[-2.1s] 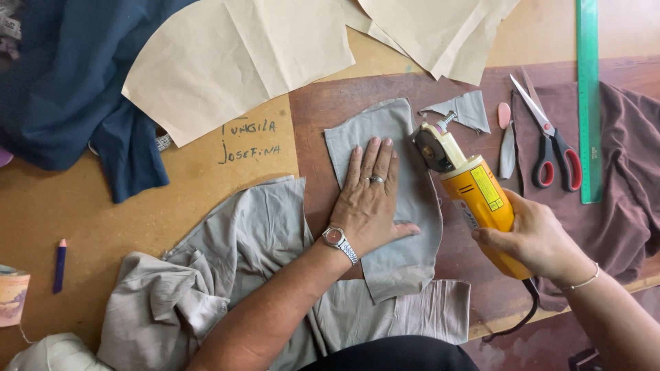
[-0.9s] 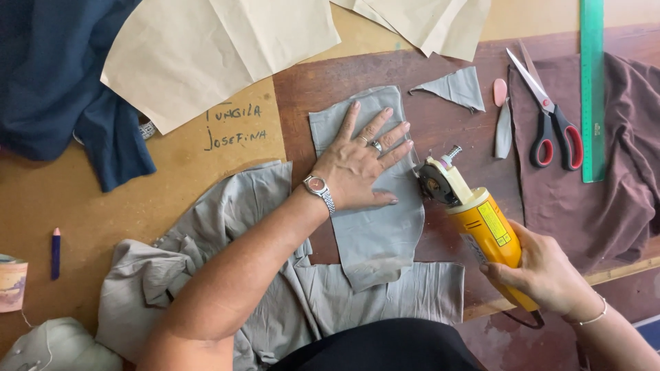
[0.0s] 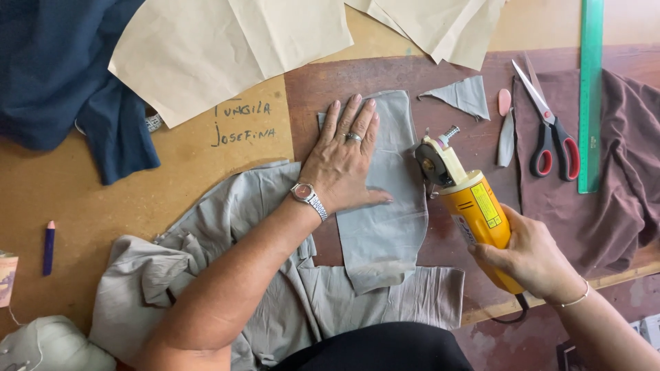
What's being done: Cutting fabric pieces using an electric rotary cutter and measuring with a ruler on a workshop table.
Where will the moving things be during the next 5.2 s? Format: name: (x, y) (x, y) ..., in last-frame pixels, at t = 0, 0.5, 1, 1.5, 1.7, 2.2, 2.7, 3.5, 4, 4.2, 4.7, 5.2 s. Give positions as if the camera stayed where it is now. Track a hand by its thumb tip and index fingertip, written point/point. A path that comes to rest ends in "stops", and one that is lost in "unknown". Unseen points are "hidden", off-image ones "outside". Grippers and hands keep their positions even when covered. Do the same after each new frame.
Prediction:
yellow electric rotary cutter: (476, 211) (470, 192) (459, 167) (441, 138) (436, 114) (594, 240) (539, 301) (507, 208) (511, 209) (524, 219) (524, 219) (501, 201)
small curved grey fabric piece: (379, 191) (377, 190) (377, 190) (375, 189) (377, 191) (374, 196) (380, 200) (376, 194) (349, 190) (350, 193) (349, 190) (344, 181)
left hand: (391, 199)/(377, 112) (392, 198)/(375, 111) (393, 200)/(373, 111) (395, 203)/(372, 113) (391, 203)/(376, 115) (395, 191)/(387, 119) (394, 280)/(394, 278) (407, 301)/(418, 274) (418, 239)/(410, 174) (402, 227)/(403, 185) (408, 231)/(416, 192) (407, 274)/(416, 244)
right hand: (475, 246)/(478, 227) (471, 228)/(479, 214) (461, 205)/(475, 192) (446, 177)/(464, 165) (445, 158)/(452, 146) (586, 284)/(554, 248) (519, 327)/(512, 301) (481, 229)/(538, 198) (480, 237)/(540, 201) (474, 245)/(509, 215) (465, 281)/(480, 260) (482, 232)/(527, 205)

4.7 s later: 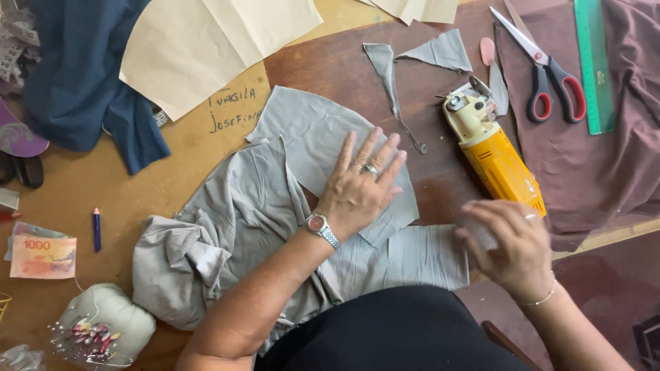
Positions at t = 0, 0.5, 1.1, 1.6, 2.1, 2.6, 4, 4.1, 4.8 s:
yellow electric rotary cutter: (492, 157) (487, 148) (510, 242) (479, 251) (460, 238) (455, 232) (446, 214) (445, 212) (440, 195)
small curved grey fabric piece: (335, 157) (332, 150) (327, 151) (327, 151) (326, 146) stops
left hand: (396, 189)/(399, 151) (403, 232)/(406, 201) (396, 212)/(397, 203) (387, 204)/(392, 206) stops
right hand: (454, 229)/(466, 206) (478, 185)/(523, 150) (529, 295)/(496, 267) (491, 297)/(479, 281) (465, 284)/(469, 259) (462, 277)/(467, 253) (454, 256)/(462, 233) (453, 254)/(462, 232) (451, 237)/(459, 216)

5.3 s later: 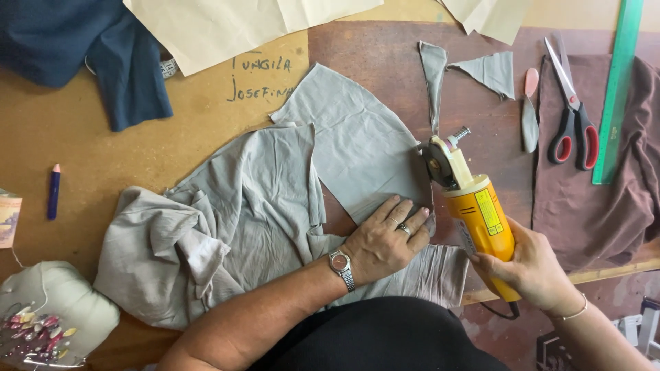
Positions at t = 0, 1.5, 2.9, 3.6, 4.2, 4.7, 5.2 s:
yellow electric rotary cutter: (476, 211) (474, 166) (544, 272) (534, 278) (523, 282) (519, 283) (524, 274)
small curved grey fabric piece: (361, 146) (360, 145) (408, 159) (403, 196) (391, 155) (396, 157) (397, 152)
left hand: (419, 227)/(426, 227) (423, 227)/(420, 230) (412, 84)/(393, 75) (428, 243)/(410, 262) (379, 136)/(377, 137) (390, 142)/(388, 146) (391, 126)/(386, 125)
right hand: (473, 254)/(478, 234) (478, 214)/(487, 191) (545, 316)/(514, 279) (535, 321)/(505, 288) (526, 327)/(497, 293) (521, 325)/(494, 293) (521, 318)/(499, 287)

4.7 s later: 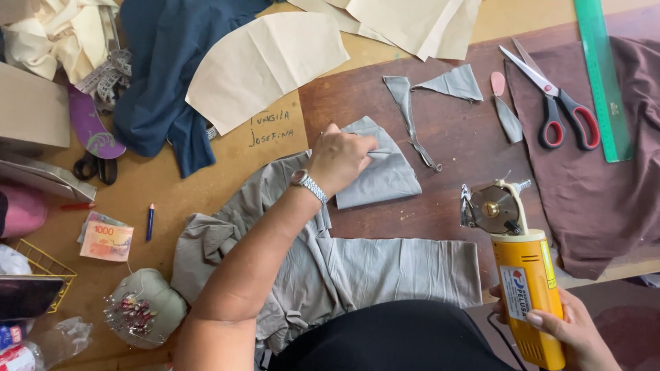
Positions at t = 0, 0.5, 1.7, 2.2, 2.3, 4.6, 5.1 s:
yellow electric rotary cutter: (523, 268) (527, 258) (510, 247) (456, 154) stops
small curved grey fabric piece: (377, 167) (377, 162) (371, 159) outside stops
left hand: (370, 156)/(367, 159) (367, 143)/(362, 143) (401, 156)/(388, 113) (375, 218)/(377, 198) (371, 218)/(374, 200) unknown
right hand: (527, 309)/(505, 284) (527, 302)/(508, 276) (512, 287)/(501, 262) (461, 200)/(488, 149) (459, 197)/(485, 146) outside outside

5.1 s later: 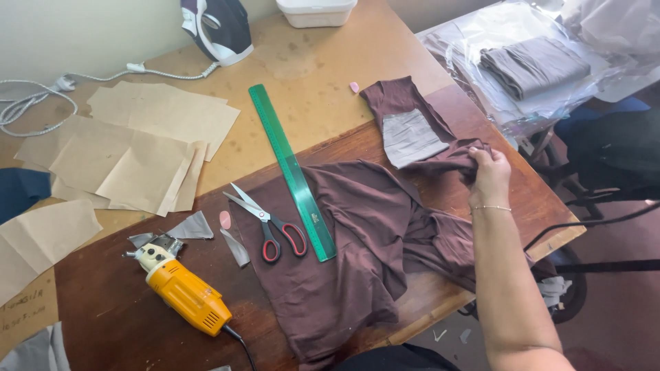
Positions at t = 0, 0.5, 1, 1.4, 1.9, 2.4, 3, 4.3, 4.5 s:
large crumpled grey fabric: (36, 352) outside outside outside outside outside outside outside outside
narrow maroon fabric piece: (423, 129) (411, 108) hidden hidden hidden hidden hidden hidden hidden
right hand: (470, 147)/(480, 147) (388, 145)/(394, 123) (334, 283)/(326, 277) outside (307, 334)/(283, 306) outside outside/(213, 365) (258, 304)/(241, 288) (247, 343)/(237, 316)

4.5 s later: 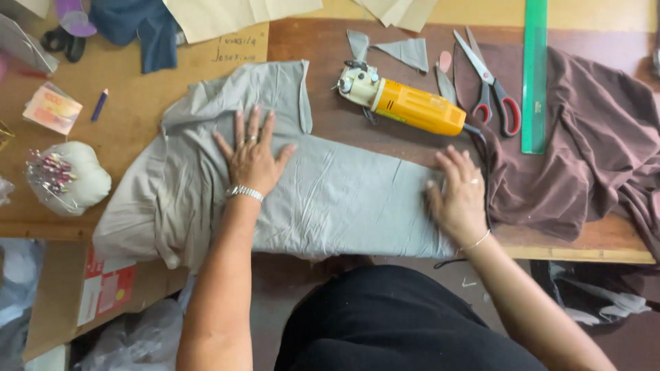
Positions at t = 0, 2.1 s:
large crumpled grey fabric: (284, 175) (260, 169)
left hand: (291, 150)/(271, 119) (219, 150)/(182, 126)
right hand: (431, 184)/(438, 156) (381, 201)/(370, 211)

